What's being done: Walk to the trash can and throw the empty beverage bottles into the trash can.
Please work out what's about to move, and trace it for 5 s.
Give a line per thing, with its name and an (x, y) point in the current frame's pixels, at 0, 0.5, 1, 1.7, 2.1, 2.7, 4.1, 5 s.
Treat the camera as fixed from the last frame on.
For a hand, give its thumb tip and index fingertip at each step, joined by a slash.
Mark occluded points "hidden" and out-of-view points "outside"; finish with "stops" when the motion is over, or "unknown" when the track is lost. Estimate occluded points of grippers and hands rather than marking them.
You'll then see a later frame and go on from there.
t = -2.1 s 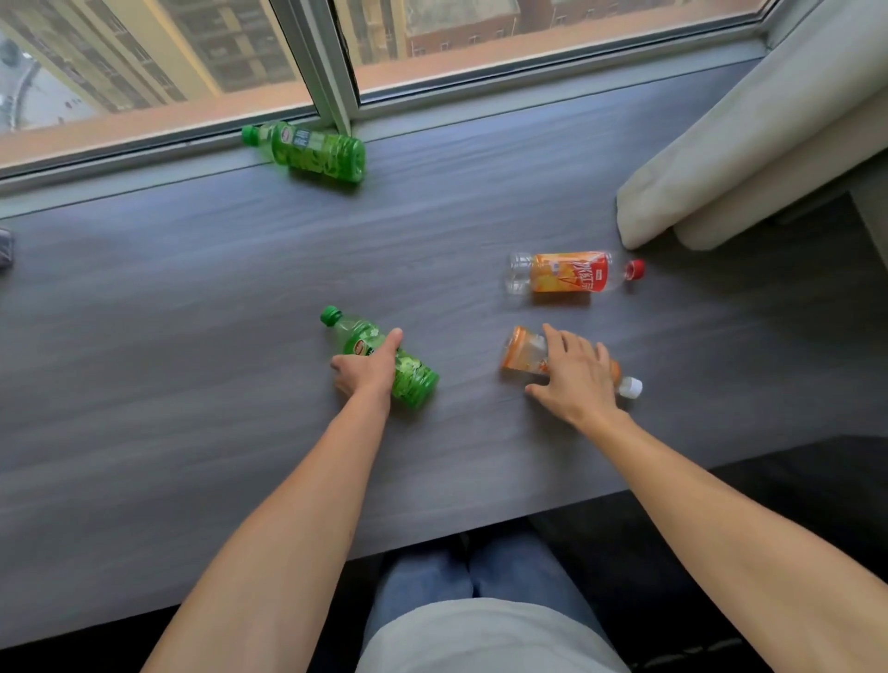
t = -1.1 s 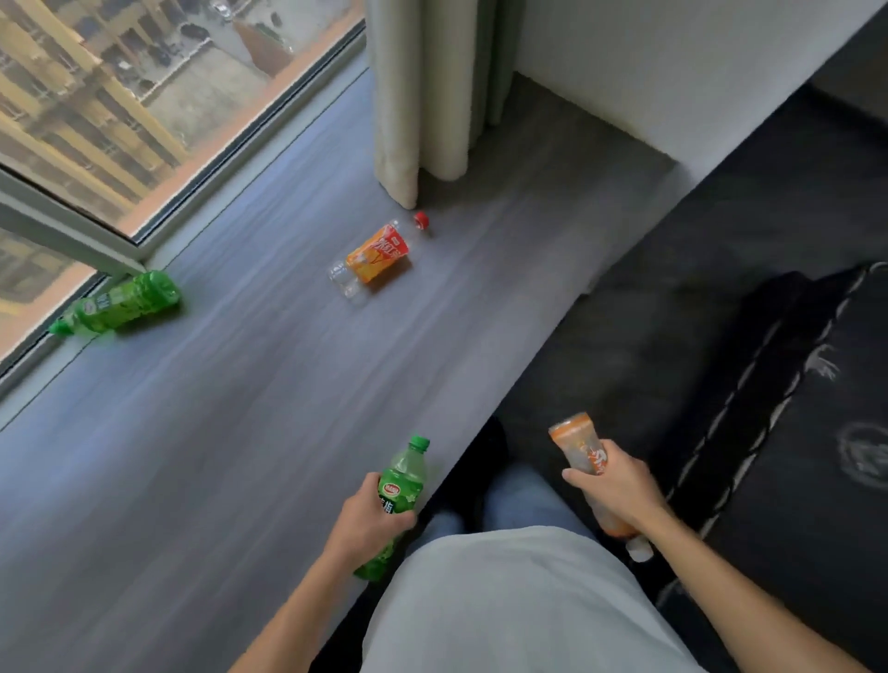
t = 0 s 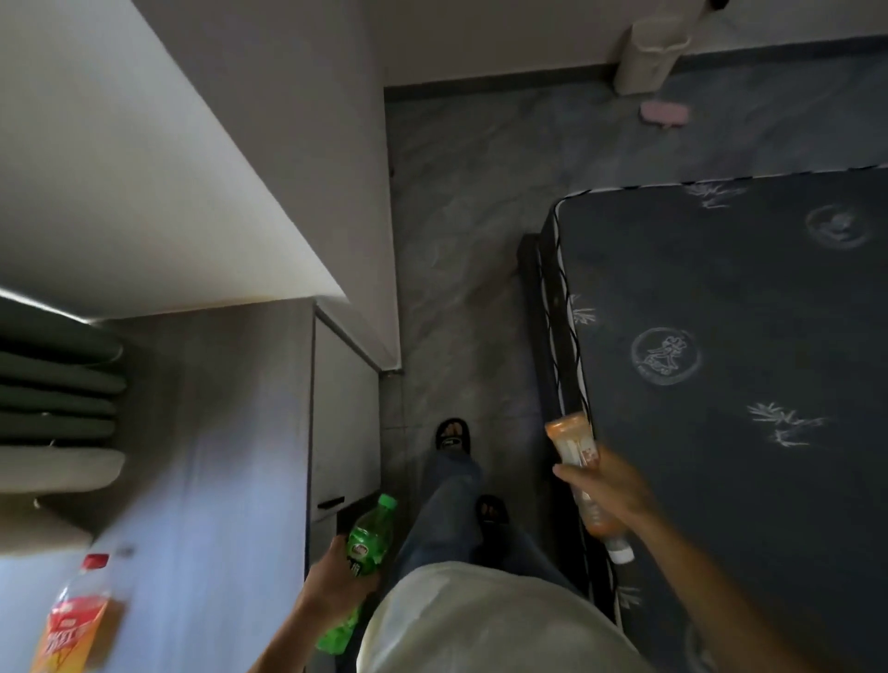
green plastic bottle: (357, 573) (391, 377) (414, 254) (388, 142) (468, 42) outside outside outside
orange-label bottle with white cap: (588, 484) (597, 406) (616, 278) (555, 128) (588, 139) (663, 17) outside outside
left hand: (382, 580)/(356, 543) (410, 382)/(391, 363) (433, 256)/(413, 249) (406, 141)/(392, 140) (480, 36)/(473, 44) (519, 3)/(518, 0) outside outside
right hand: (555, 468)/(572, 468) (567, 389)/(584, 399) (587, 269)/(596, 274) (533, 119)/(553, 132) (561, 130)/(585, 147) (651, 5)/(662, 27) outside outside

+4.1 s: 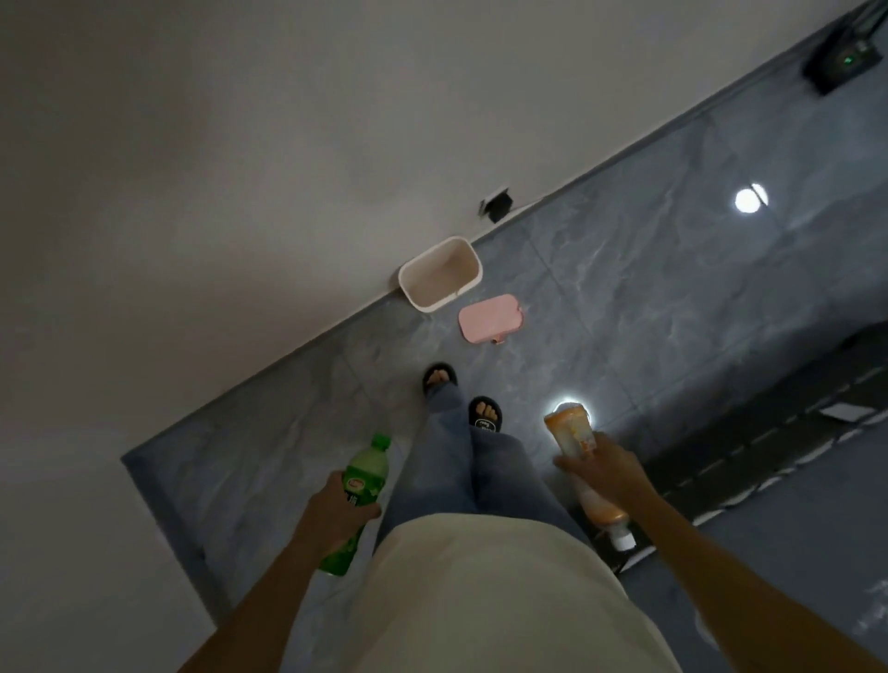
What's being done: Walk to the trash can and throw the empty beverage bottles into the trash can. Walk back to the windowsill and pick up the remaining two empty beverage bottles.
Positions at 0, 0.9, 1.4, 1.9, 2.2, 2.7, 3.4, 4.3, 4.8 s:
green plastic bottle: (355, 505) (401, 333) (410, 300) (417, 293) (427, 277) (441, 286) stops
orange-label bottle with white cap: (590, 473) (476, 298) (442, 269) hidden hidden hidden (438, 276) stops
left hand: (379, 510)/(351, 481) (418, 333)/(398, 321) (424, 302)/(409, 288) (431, 299)/(415, 282) (444, 283)/(427, 265) (449, 293)/(443, 275) (433, 303)/(436, 301) (392, 445)/(397, 446) (500, 619)/(502, 607)
right hand: (554, 457)/(582, 446) (459, 280)/(473, 292) (435, 259)/(439, 266) (436, 261)/(437, 266) (447, 282)/(443, 283) (466, 298)/(457, 290) (474, 312)/(472, 313) (578, 406)/(576, 412) (468, 388)/(477, 388)

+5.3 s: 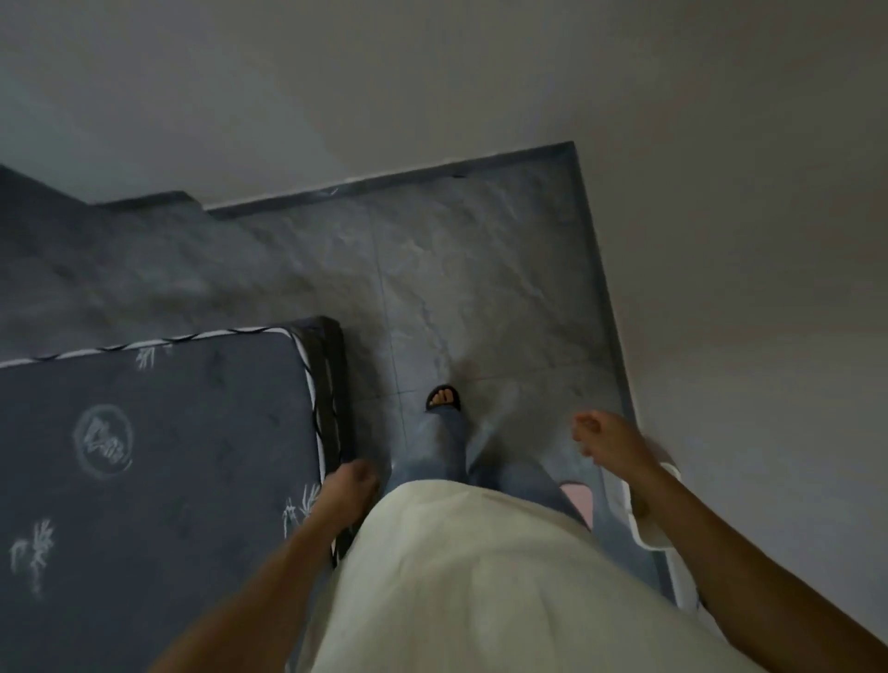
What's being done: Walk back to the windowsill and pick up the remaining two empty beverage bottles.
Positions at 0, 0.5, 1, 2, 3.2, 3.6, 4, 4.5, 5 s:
left hand: (372, 481)/(374, 489) (362, 310)/(367, 310) (321, 361)/(328, 364) (54, 217)/(69, 221) outside outside outside outside outside
right hand: (577, 429)/(575, 430) (576, 351)/(574, 359) (389, 159)/(390, 169) (192, 79)/(203, 86) outside outside outside outside outside

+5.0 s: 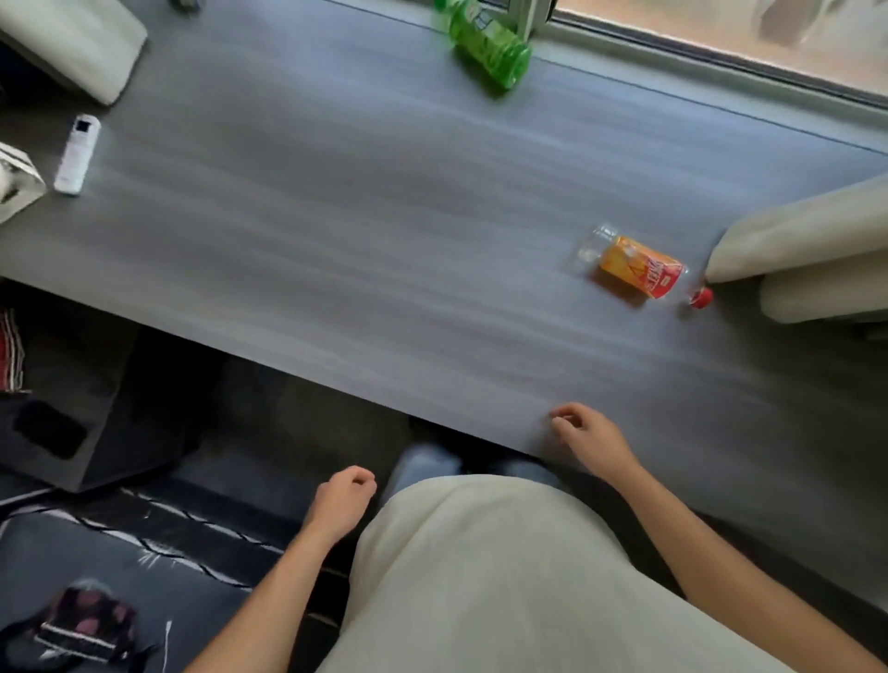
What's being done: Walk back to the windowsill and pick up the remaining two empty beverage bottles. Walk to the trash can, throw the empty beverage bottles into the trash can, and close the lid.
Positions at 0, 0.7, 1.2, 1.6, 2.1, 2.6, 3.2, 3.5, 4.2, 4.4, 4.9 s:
green plastic bottle: (484, 40) (484, 40) (484, 40) (473, 49) (441, 165) (388, 357) (422, 406) (504, 468) (560, 500) (617, 521) outside
clear bottle with red cap and yellow-red label: (642, 266) (642, 266) (639, 265) (634, 252) (613, 303) (592, 435) (523, 587) outside outside outside outside
left hand: (372, 485)/(379, 486) (422, 267)/(428, 266) (475, 90)/(482, 54) (469, 70)/(496, 28) (464, 177)/(455, 149) (411, 369)/(408, 341) (430, 431)/(442, 404) (509, 500)/(531, 470) (576, 554)/(587, 513) (641, 582)/(646, 531) outside
right hand: (558, 423)/(550, 422) (594, 293)/(613, 255) (601, 268)/(624, 235) (594, 247)/(620, 220) (572, 292)/(598, 274) (550, 413)/(575, 405) (513, 542)/(539, 553) (458, 662)/outside outside outside outside

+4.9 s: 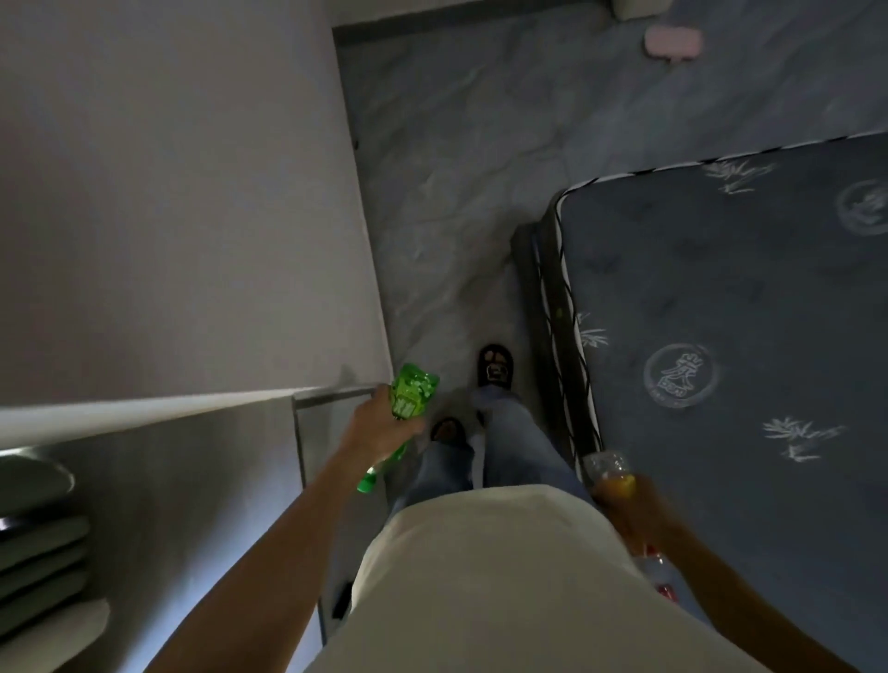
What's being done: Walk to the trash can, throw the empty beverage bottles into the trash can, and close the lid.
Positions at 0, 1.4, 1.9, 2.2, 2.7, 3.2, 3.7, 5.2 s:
green plastic bottle: (397, 423) (425, 34) outside outside outside outside outside outside
clear bottle with red cap and yellow-red label: (631, 519) (605, 177) (663, 53) outside outside outside outside outside
left hand: (424, 425)/(400, 402) (449, 33)/(429, 39) outside outside outside outside outside outside
right hand: (603, 502)/(602, 514) (590, 146)/(585, 162) (647, 23)/(657, 32) outside outside outside outside outside

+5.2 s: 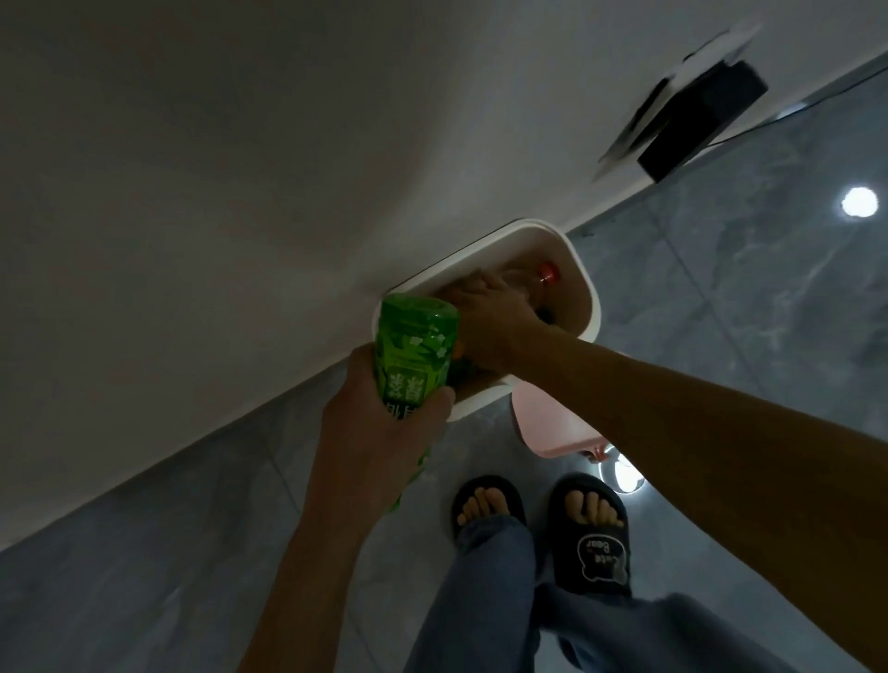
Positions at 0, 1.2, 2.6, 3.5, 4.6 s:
green plastic bottle: (408, 389) (489, 332) (506, 338) hidden hidden
pink trash can lid: (569, 413) (569, 413) (606, 443) (497, 312) (483, 311)
left hand: (449, 397)/(416, 362) (511, 338)/(500, 292) (588, 486)/(598, 474) (517, 397)/(516, 333) (482, 400)/(502, 331)
right hand: (460, 349)/(430, 302) (572, 379)/(542, 354) (659, 487)/(645, 459) (550, 379)/(533, 378) (509, 378)/(503, 391)

